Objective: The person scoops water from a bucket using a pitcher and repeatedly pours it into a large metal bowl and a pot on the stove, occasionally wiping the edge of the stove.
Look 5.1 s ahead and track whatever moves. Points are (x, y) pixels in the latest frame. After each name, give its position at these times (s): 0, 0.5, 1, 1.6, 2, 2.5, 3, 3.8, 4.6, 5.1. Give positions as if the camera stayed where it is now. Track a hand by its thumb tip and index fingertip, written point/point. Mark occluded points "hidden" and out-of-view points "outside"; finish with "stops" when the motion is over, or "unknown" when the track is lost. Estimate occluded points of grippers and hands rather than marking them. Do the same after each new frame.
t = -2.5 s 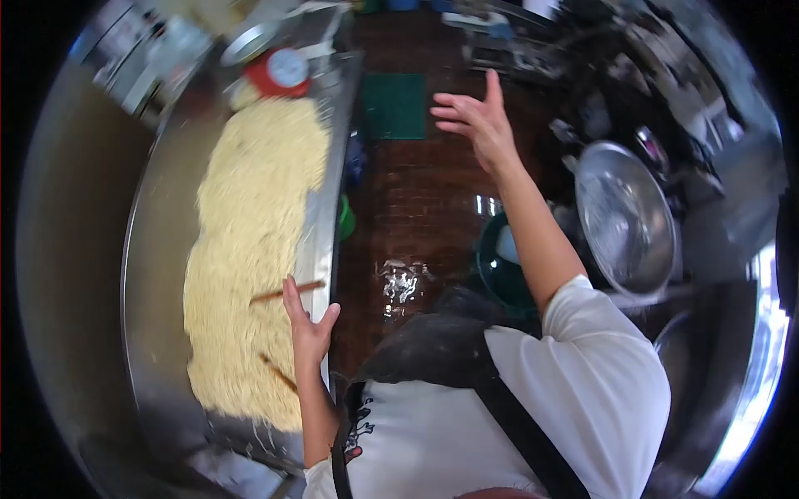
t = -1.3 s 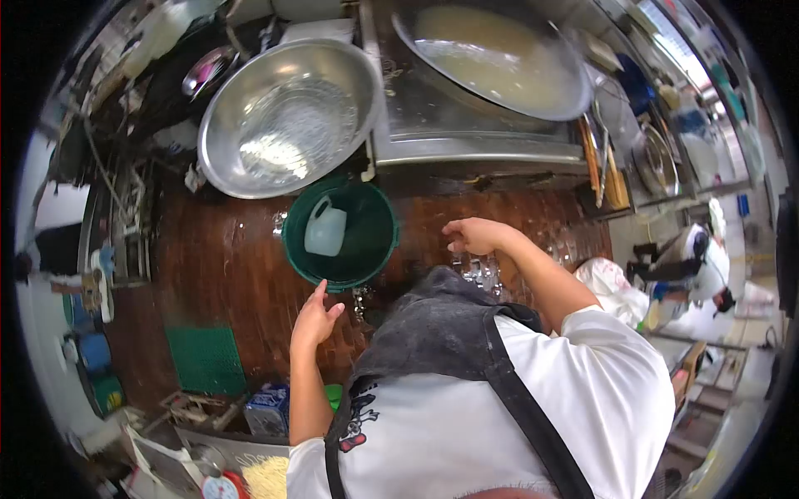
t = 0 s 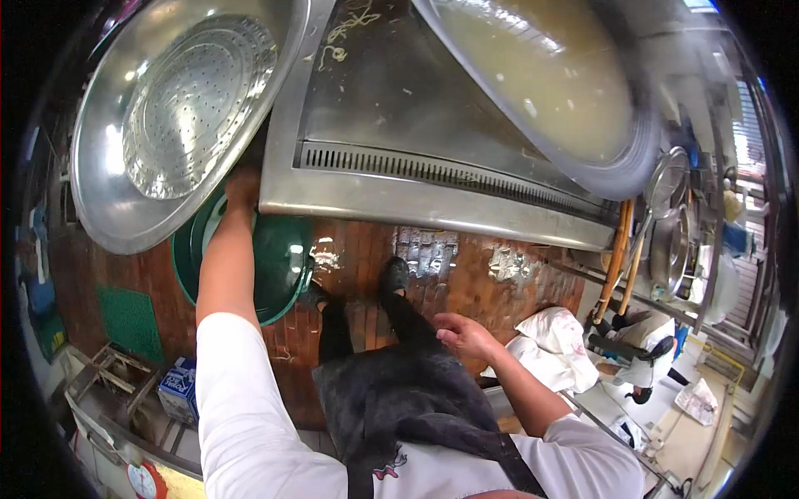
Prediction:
white plastic jug pitcher: (215, 225) (215, 225) (215, 225) (227, 251) (236, 263) (228, 254) (137, 307) (105, 272) (114, 199) (135, 312)
left hand: (259, 174)/(256, 171) (259, 183)/(252, 181) (245, 183)/(251, 179) (247, 202)/(234, 196) (262, 256)/(260, 249) (230, 255)/(229, 259) (107, 332)/(102, 326) (92, 239)/(83, 215) (65, 152)/(61, 136) (111, 315)/(105, 316)
right hand: (438, 333)/(438, 318) (419, 331)/(417, 316) (342, 282)/(343, 261) (296, 231)/(301, 228) (296, 227)/(297, 211) (288, 227)/(293, 213) (165, 303)/(161, 295) (149, 213)/(150, 200) (234, 120)/(248, 116) (161, 263)/(128, 265)

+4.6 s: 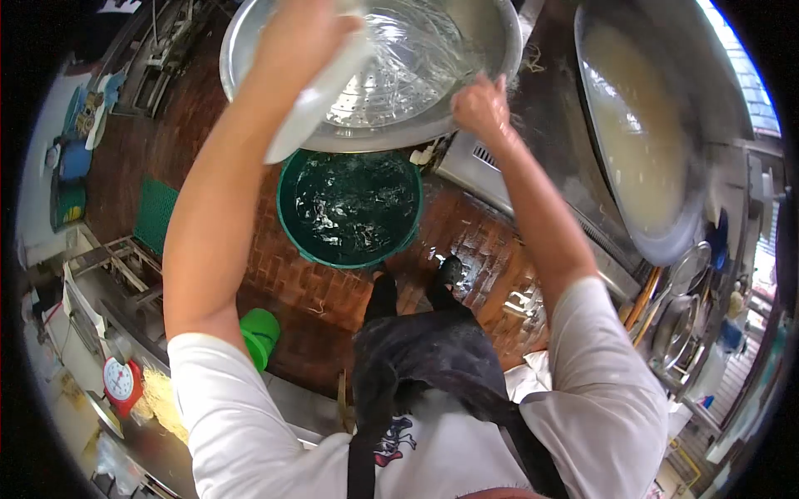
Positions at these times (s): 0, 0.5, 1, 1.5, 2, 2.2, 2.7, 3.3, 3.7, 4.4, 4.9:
white plastic jug pitcher: (318, 94) (228, 206) (326, 192) (358, 206) (342, 192) (345, 188) (314, 184) (175, 203) (154, 180) (335, 58) (187, 155)
left hand: (341, 22)/(330, 3) (229, 195)/(213, 193) (325, 170)/(314, 179) (327, 180)/(332, 190) (323, 180)/(326, 191) (337, 195)/(336, 202) (322, 187)/(325, 188) (189, 149)/(177, 144) (193, 135)/(187, 120) (458, 82)/(453, 76) (157, 136)/(149, 149)
right hand: (455, 100)/(461, 102) (370, 170)/(341, 154) (445, 154)/(446, 138) (450, 160)/(443, 142) (446, 154)/(442, 141) (445, 152)/(440, 138) (444, 153)/(442, 138) (238, 147)/(231, 118) (242, 117)/(247, 102) (427, 105)/(432, 94) (461, 147)/(479, 125)

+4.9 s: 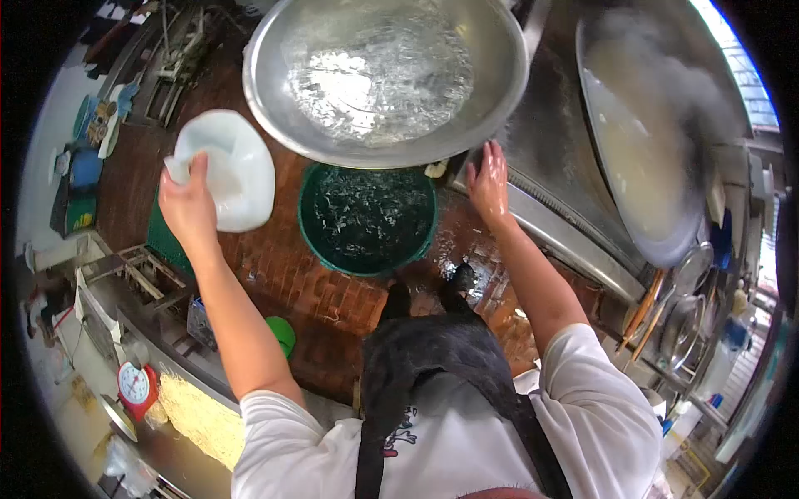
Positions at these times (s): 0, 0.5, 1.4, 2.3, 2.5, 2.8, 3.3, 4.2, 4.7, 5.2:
white plastic jug pitcher: (227, 170) (304, 212) (343, 234) (351, 259) (354, 260) (358, 263) (357, 264) (375, 232) (378, 230) (367, 205)
left hand: (200, 151)/(189, 163) (294, 202)/(293, 209) (342, 234)/(339, 238) (352, 255)/(350, 263) (356, 257)/(352, 261) (354, 263)/(340, 256) (360, 265)/(351, 264) (355, 199)/(350, 213) (353, 190)/(351, 198) (357, 196)/(357, 202)
right hand: (475, 164)/(491, 142) (466, 167)/(478, 146) (471, 171)/(486, 146) (474, 172)/(487, 148) (475, 172)/(488, 149) (477, 174)/(489, 150) (476, 174)/(488, 149) (470, 169)/(479, 145) stops

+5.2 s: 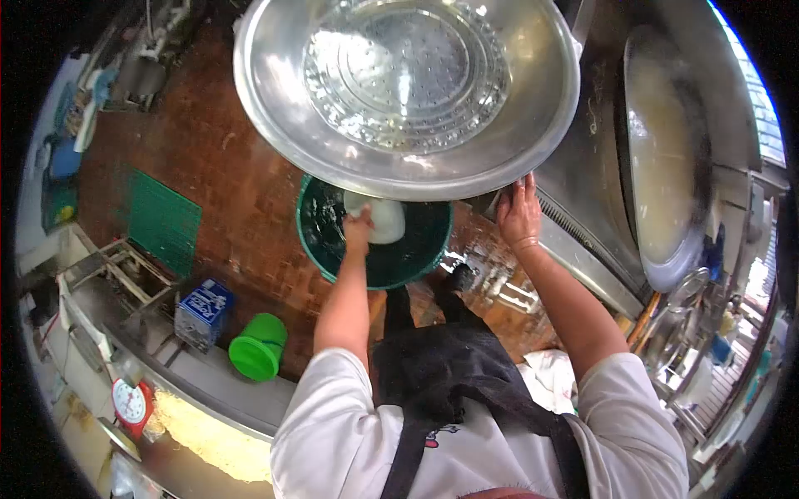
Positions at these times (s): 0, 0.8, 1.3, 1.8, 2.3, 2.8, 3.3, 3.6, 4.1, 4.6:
white plastic jug pitcher: (377, 217) (237, 258) (244, 237) (317, 200) (257, 143) (344, 260) (342, 231) (351, 235) (385, 217) (328, 271)
left hand: (367, 207)/(366, 212) (208, 160)/(212, 205) (291, 117)/(254, 161) (444, 151)/(382, 165) (447, 88)/(399, 72) (367, 253)/(349, 246) (390, 201)/(387, 190) (395, 191)/(390, 183) (382, 221)/(376, 212) (311, 271)/(298, 263)

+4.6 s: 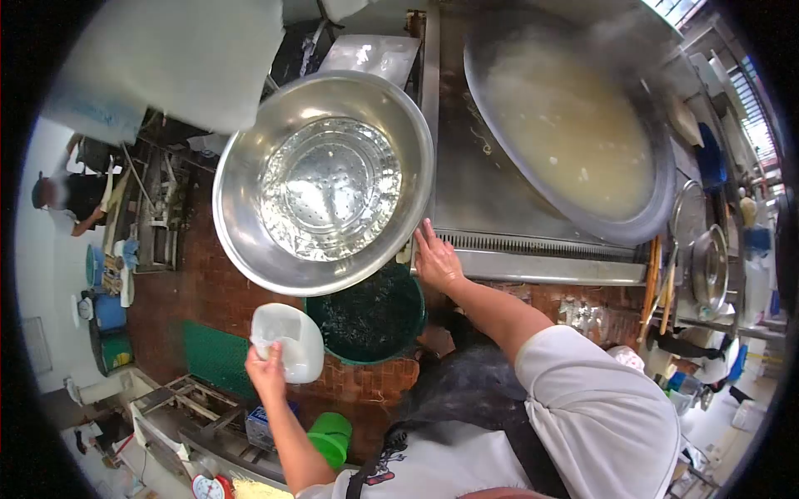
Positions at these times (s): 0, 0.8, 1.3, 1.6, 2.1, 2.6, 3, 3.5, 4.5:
white plastic jug pitcher: (288, 342) (314, 98) (371, 59) (401, 48) (415, 67) (420, 94) (433, 139) (436, 185) (442, 237)
left hand: (277, 342)/(272, 341) (327, 50)/(305, 62) (395, 23)/(373, 18) (426, 22)/(412, 16) (441, 51)/(430, 41) (454, 81)/(450, 75) (482, 131)/(475, 118) (501, 190)/(495, 183) (478, 192)/(446, 177)
right hand: (422, 257)/(421, 230) (426, 250)/(424, 228) (430, 250)/(423, 227) (429, 248)/(424, 226) (429, 250)/(422, 227) (426, 253)/(420, 229) (473, 194)/(474, 174) (495, 238)/(504, 229) (504, 237)/(506, 217)

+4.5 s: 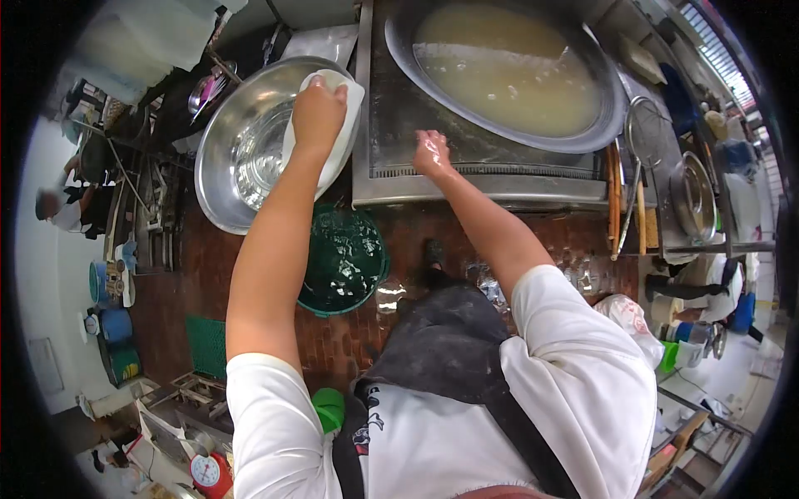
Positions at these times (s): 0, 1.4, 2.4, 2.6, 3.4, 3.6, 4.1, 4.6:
white plastic jug pitcher: (330, 127) (580, 102) (513, 87) (513, 91) (473, 153) (472, 155) (471, 161) (476, 133)
left hand: (346, 87)/(326, 86) (416, 204)/(397, 200) (418, 230)/(404, 220) (399, 247)/(388, 237) (354, 298)/(348, 289) (352, 301)/(346, 291) (356, 305)/(350, 296) (362, 305)/(356, 295)
right hand: (420, 149)/(420, 133) (551, 103)/(548, 103) (518, 62)/(524, 49) (515, 54)/(523, 39) (442, 126)/(448, 113) (443, 125)/(444, 120) (438, 134)/(438, 130) (426, 136)/(424, 130)

